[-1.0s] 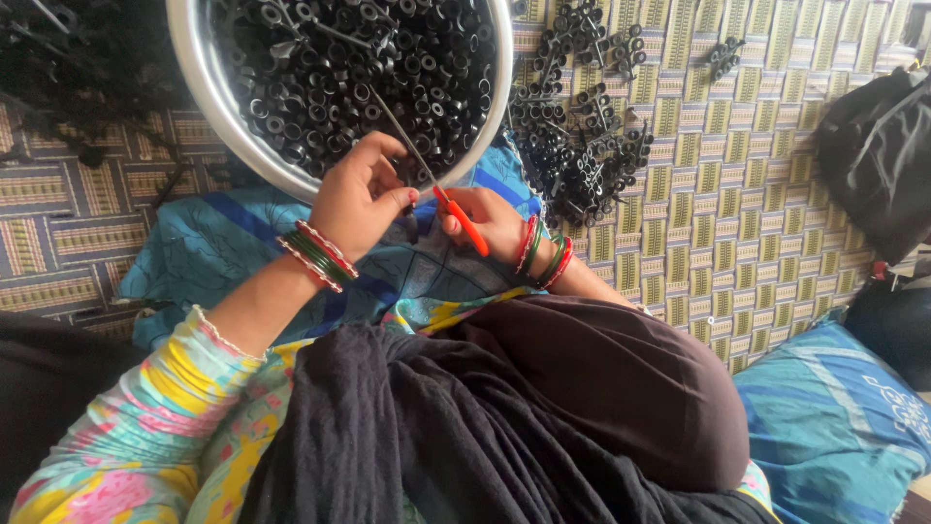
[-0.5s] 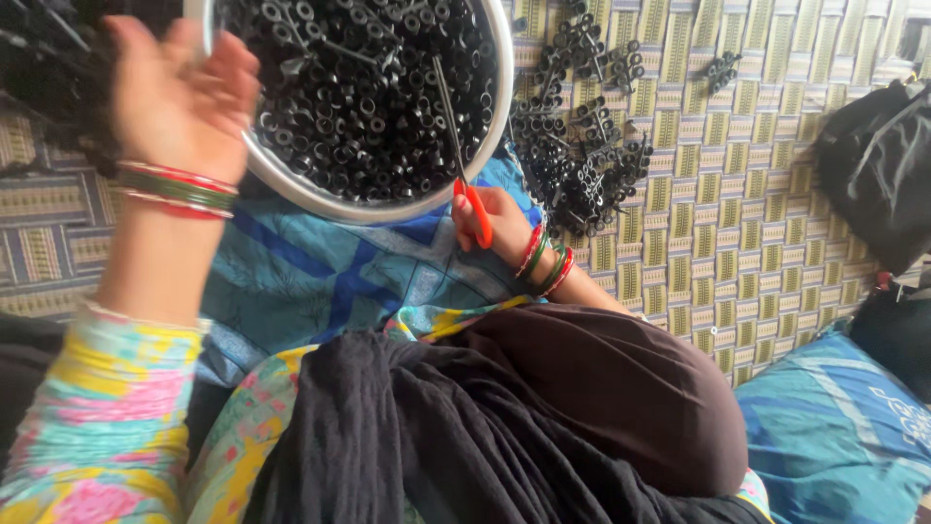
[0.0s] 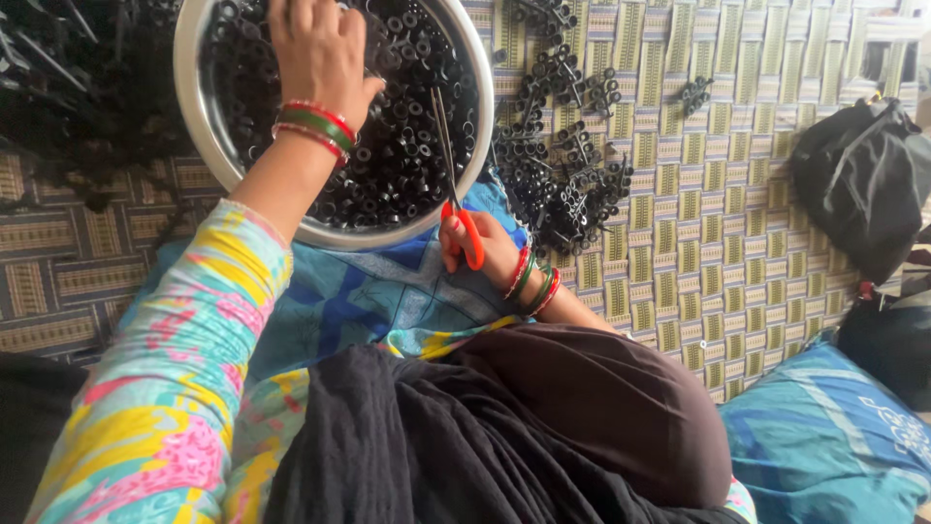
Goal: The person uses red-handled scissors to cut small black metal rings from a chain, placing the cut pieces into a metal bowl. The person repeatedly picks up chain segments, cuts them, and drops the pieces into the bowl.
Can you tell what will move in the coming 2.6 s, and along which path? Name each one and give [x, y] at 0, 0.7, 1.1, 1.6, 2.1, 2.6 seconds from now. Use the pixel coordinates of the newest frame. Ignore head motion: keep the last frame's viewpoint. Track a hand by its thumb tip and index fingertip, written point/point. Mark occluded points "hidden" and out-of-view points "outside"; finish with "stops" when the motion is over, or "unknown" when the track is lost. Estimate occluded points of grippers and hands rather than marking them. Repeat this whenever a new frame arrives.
red-handled scissors: [454, 199] [430, 214] [429, 221] [430, 220] [434, 204] [423, 227]
black ring chain segment: hidden [357, 179] [365, 178] [377, 200] [367, 196] [372, 191]
right hand: [450, 220]/[451, 247] [425, 250]/[446, 228] [426, 256]/[449, 240] [425, 258]/[443, 238] [432, 239]/[451, 249] [424, 266]/[433, 240]

